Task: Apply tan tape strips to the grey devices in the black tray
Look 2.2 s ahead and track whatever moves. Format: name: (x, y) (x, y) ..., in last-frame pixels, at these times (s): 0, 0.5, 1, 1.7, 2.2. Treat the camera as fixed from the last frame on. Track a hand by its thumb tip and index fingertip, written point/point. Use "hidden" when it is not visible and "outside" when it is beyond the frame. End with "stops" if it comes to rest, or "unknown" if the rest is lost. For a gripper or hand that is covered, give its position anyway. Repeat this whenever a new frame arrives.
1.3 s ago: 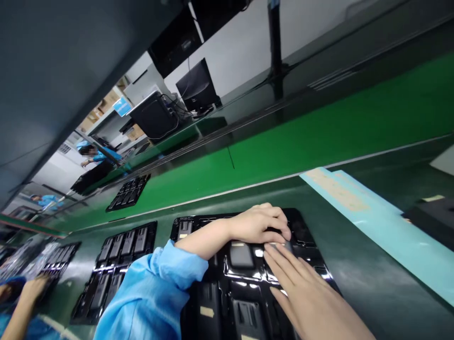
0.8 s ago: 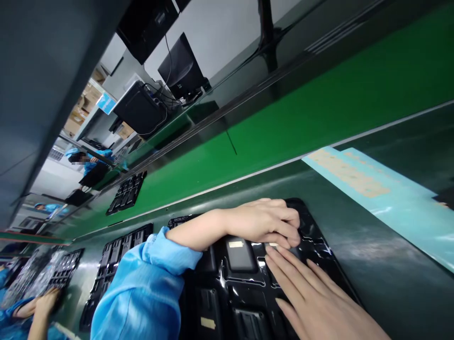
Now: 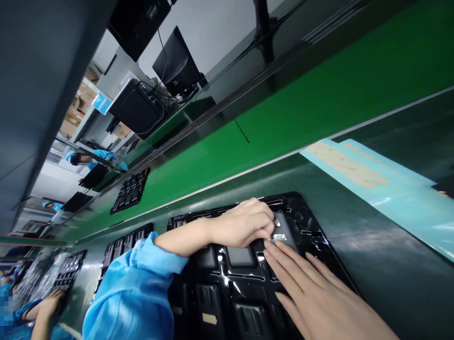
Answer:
left hand: (278, 237)/(264, 237) (221, 226)/(213, 231) (210, 228)/(206, 223) (241, 263)/(232, 230) (242, 263)/(233, 229)
right hand: (281, 290)/(265, 254) (275, 288)/(263, 254) (242, 238)/(246, 243) (231, 241)/(237, 252) (236, 245)/(243, 251)

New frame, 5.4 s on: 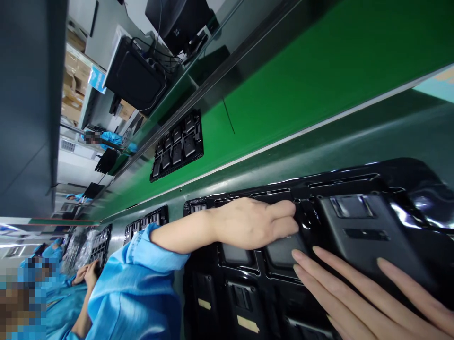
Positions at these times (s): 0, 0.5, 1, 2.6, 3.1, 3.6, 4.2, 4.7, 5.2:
tan tape strip: hidden hidden (230, 237) (230, 237) (230, 237) hidden hidden (209, 239) hidden
left hand: (287, 231)/(284, 229) (256, 231)/(246, 235) (217, 234)/(224, 232) (228, 266)/(234, 240) (230, 268)/(233, 239) (236, 244)/(238, 235) (240, 237)/(240, 236) (205, 230)/(203, 235) (216, 270)/(206, 282)

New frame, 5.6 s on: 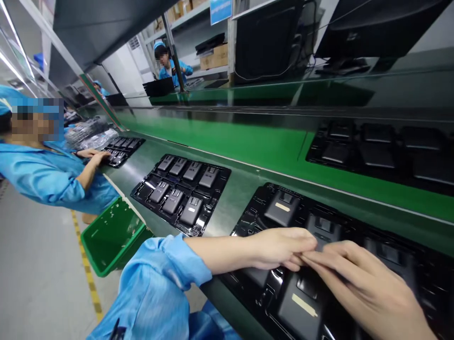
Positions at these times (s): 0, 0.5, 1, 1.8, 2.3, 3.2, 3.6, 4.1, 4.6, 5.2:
tan tape strip: (282, 207) (282, 207) (282, 207) (282, 207) (277, 202) (269, 193) (282, 250) hidden hidden outside
left hand: (317, 242)/(306, 248) (277, 190)/(277, 197) (277, 202)/(272, 198) (260, 191)/(257, 197) (278, 198)/(269, 194) (258, 191)/(260, 195) (296, 246)/(265, 241) outside outside outside
right hand: (314, 259)/(298, 257) (286, 234)/(280, 215) (282, 236)/(271, 216) (275, 230)/(265, 213) (273, 229)/(265, 213) (278, 231)/(266, 213) (289, 244)/(270, 226) outside unknown

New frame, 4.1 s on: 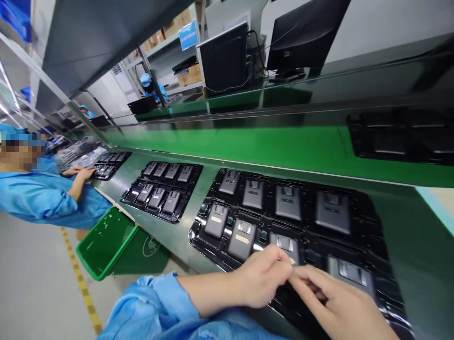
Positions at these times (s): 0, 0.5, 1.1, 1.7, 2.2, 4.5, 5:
left hand: (292, 266)/(285, 269) (335, 288)/(333, 297) (354, 334)/(345, 327) (350, 336)/(344, 337) (314, 282)/(314, 276) (247, 227)/(259, 225) (367, 305)/(374, 305)
right hand: (291, 272)/(283, 279) (398, 323)/(382, 312) (372, 300)/(370, 312) (382, 311)/(385, 316) (348, 323)/(330, 301) (356, 328)/(344, 306) outside/(395, 327)

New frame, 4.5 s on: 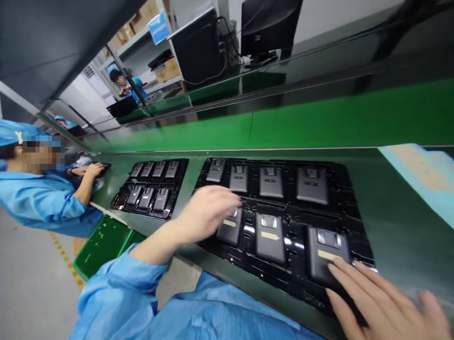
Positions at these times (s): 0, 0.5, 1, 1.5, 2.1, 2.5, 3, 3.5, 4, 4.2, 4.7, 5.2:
tan tape strip: (328, 255) (328, 255) (328, 255) (332, 258) (337, 261) (331, 259) (330, 259) hidden hidden hidden hidden hidden
left hand: (228, 209)/(240, 206) (343, 260)/(349, 259) (347, 256)/(353, 255) (355, 266)/(338, 264) (349, 263)/(331, 260) (335, 255)/(322, 259) (318, 257)/(322, 260) (350, 267)/(328, 261) (351, 262)/(334, 261) (341, 259)/(321, 257) (354, 261)/(327, 261) (273, 236)/(258, 236)
right hand: (336, 282)/(325, 265) (341, 301)/(361, 272) (354, 307)/(335, 270) (349, 302)/(337, 267) (354, 306)/(333, 269) (353, 302)/(343, 267) (353, 305)/(350, 268) (353, 304)/(343, 267) (355, 305)/(369, 272) (355, 305)/(362, 269) (362, 309)/(376, 276) unknown

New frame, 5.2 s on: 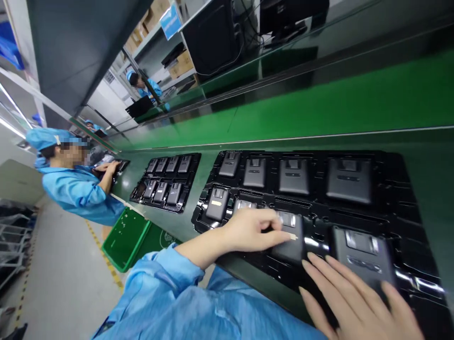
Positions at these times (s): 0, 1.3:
left hand: (292, 234)/(273, 233) (289, 234)/(285, 240)

